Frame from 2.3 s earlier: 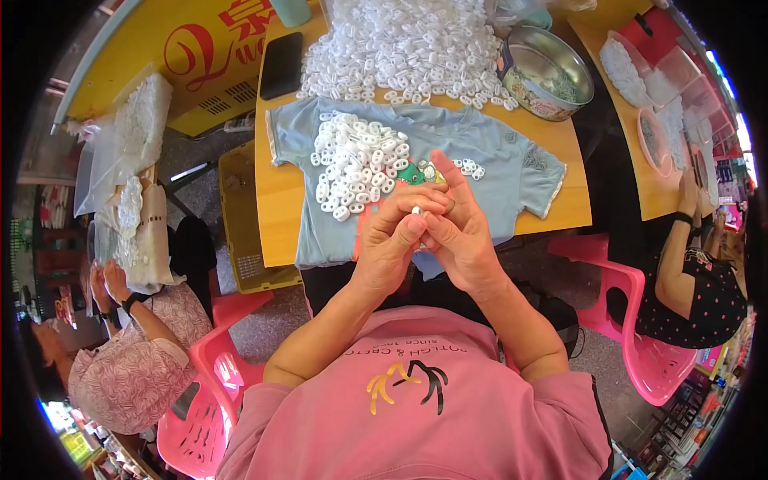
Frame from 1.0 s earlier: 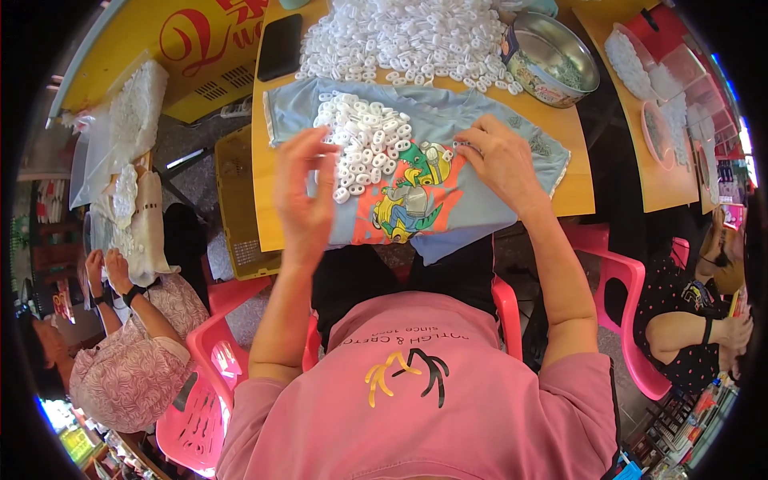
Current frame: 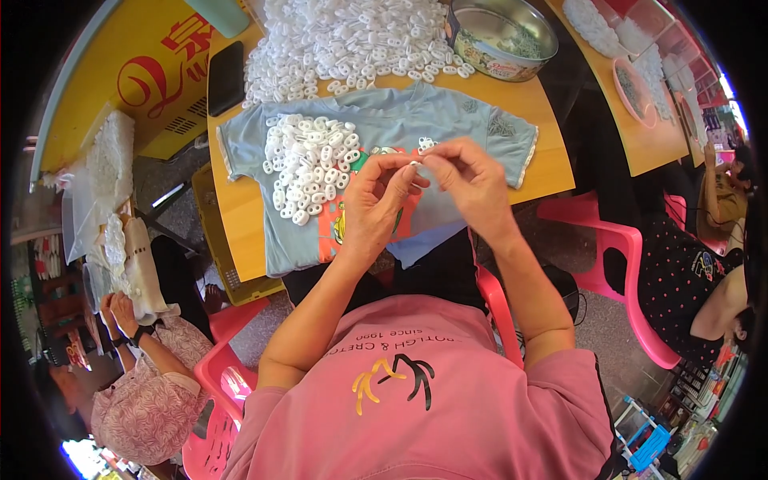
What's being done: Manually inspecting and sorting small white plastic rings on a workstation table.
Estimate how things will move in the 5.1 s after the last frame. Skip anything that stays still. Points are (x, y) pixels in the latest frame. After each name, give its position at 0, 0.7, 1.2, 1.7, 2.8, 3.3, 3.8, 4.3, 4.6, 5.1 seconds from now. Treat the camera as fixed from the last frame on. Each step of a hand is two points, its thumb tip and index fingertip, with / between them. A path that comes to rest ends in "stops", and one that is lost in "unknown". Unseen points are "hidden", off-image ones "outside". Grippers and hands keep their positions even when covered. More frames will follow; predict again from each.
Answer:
right hand: (434, 162)/(430, 154) (491, 116)/(493, 111) (482, 117)/(485, 111) (485, 116)/(486, 109) (430, 153)/(424, 153) (427, 154)/(422, 152) (424, 154)/(422, 152) (422, 159)/(421, 155) stops

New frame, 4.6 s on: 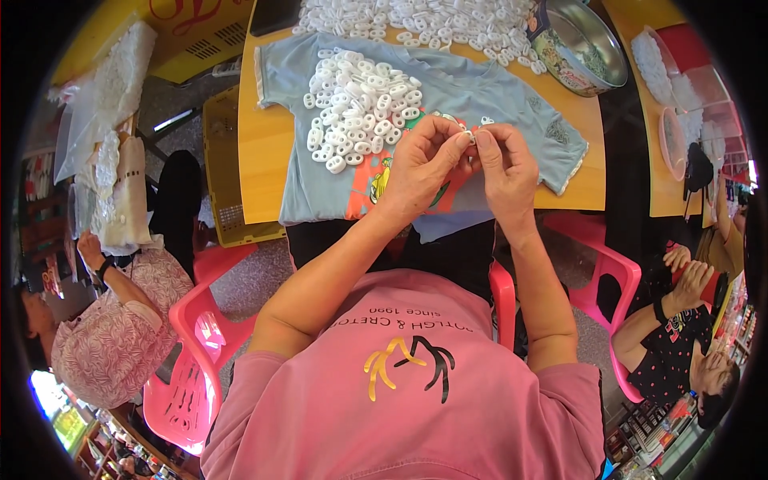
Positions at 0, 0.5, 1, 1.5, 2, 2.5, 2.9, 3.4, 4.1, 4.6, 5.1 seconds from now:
small white plastic insert: (469, 136) (468, 138) (471, 141) (474, 143) (473, 143) (475, 146) (470, 145) (469, 140) (470, 149) (477, 156) (471, 145)
left hand: (464, 138)/(465, 136) (463, 140)/(464, 141) (466, 141)/(465, 145) (468, 143)/(468, 147) (469, 145)/(469, 148) (474, 147)/(470, 153) (466, 147)/(464, 152) (465, 143)/(462, 149) (466, 148)/(462, 152) (475, 157)/(469, 162) (467, 148)/(465, 152)
right hand: (481, 134)/(478, 135) (482, 139)/(482, 137) (485, 141)/(484, 142) (487, 148)/(486, 145) (483, 150)/(482, 151) (487, 150)/(492, 144) (476, 149)/(481, 148) (479, 144)/(485, 143) (504, 114)/(505, 113) (505, 59)/(509, 52) (507, 57)/(510, 45)

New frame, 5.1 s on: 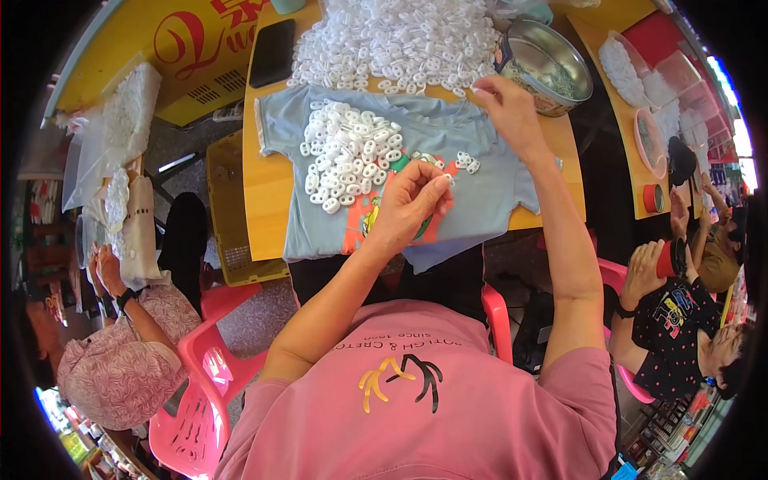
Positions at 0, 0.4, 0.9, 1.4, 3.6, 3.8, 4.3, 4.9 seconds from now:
small white plastic insert: (449, 178) (438, 162) (441, 164) stops
white oval plastic ring: (475, 90) (466, 142) (453, 156) (455, 157) stops
left hand: (445, 180)/(445, 185) (433, 165)/(435, 168) (434, 165)/(438, 169) (436, 166)/(438, 169) stops
right hand: (477, 91)/(479, 79) (479, 144)/(466, 132) (461, 160)/(454, 145) stops

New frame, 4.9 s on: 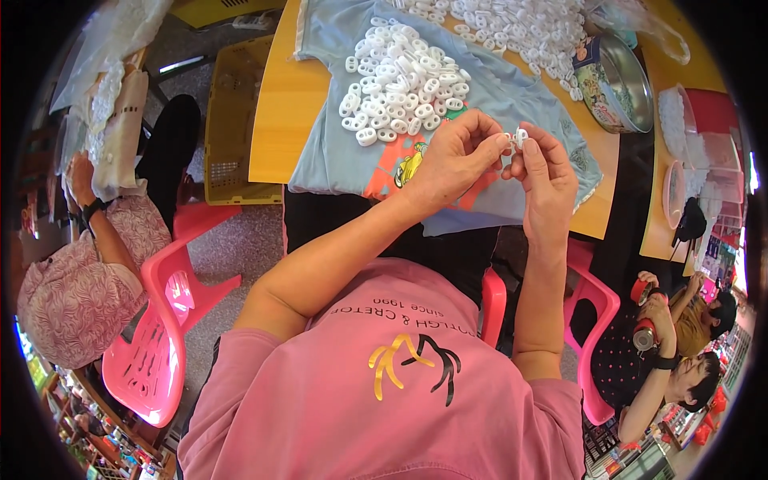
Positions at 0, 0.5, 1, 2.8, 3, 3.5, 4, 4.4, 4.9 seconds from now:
small white plastic insert: hidden hidden hidden hidden hidden hidden (541, 142) (526, 152) (522, 152)
left hand: (506, 137)/(502, 141) (504, 140)/(502, 144) (509, 132)/(512, 135) (225, 93)/(201, 78) (290, 74)/(273, 40) (497, 178)/(518, 158) (525, 147)/(534, 133) (517, 153)/(527, 144) (519, 160)/(522, 150)
right hand: (530, 143)/(522, 125) (519, 146)/(518, 129) (525, 137)/(523, 120) (530, 136)/(531, 129) (527, 136)/(530, 131) (524, 133)/(527, 123) (556, 144)/(548, 131) (536, 152)/(527, 137) (530, 163)/(530, 151)

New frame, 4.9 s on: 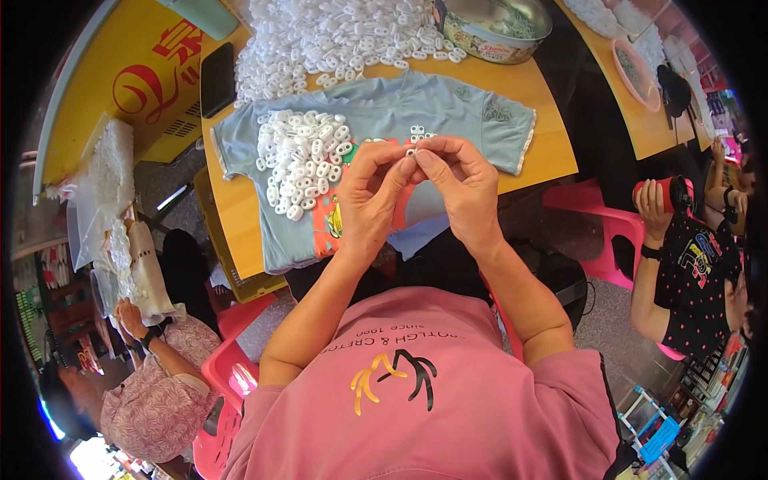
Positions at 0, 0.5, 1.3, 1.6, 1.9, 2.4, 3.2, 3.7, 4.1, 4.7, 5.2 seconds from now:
right hand: (424, 157)/(421, 145) (484, 101)/(489, 94) (481, 95)/(488, 90) (474, 99)/(482, 94) (481, 95)/(488, 92) (463, 104)/(449, 88) (462, 104)/(449, 97) (466, 99)/(451, 96) (475, 93)/(465, 91) (482, 88)/(472, 84) (439, 128)/(432, 122)

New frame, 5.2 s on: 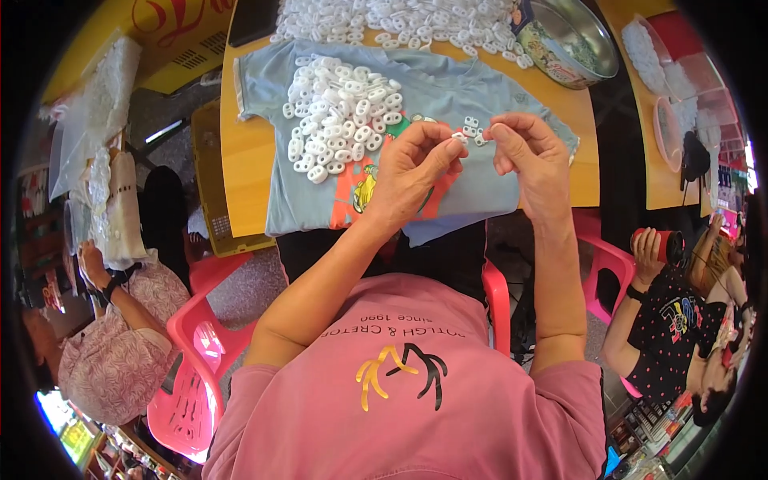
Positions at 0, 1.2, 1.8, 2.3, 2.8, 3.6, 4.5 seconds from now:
small white plastic insert: (460, 138) (459, 137) (456, 137) (460, 142) (462, 147) (455, 134) (446, 125)
left hand: (456, 143)/(455, 140) (457, 142)/(456, 141) (457, 141)/(453, 141) (463, 147)/(457, 146) (462, 152)/(457, 153) (454, 139)/(452, 142) (446, 130)/(447, 132)
right hand: (502, 129)/(493, 120) (474, 135)/(470, 134) (480, 135)/(471, 129) (481, 136)/(486, 132) (475, 144)/(480, 142) (487, 89)/(484, 86) (483, 88)/(476, 81)

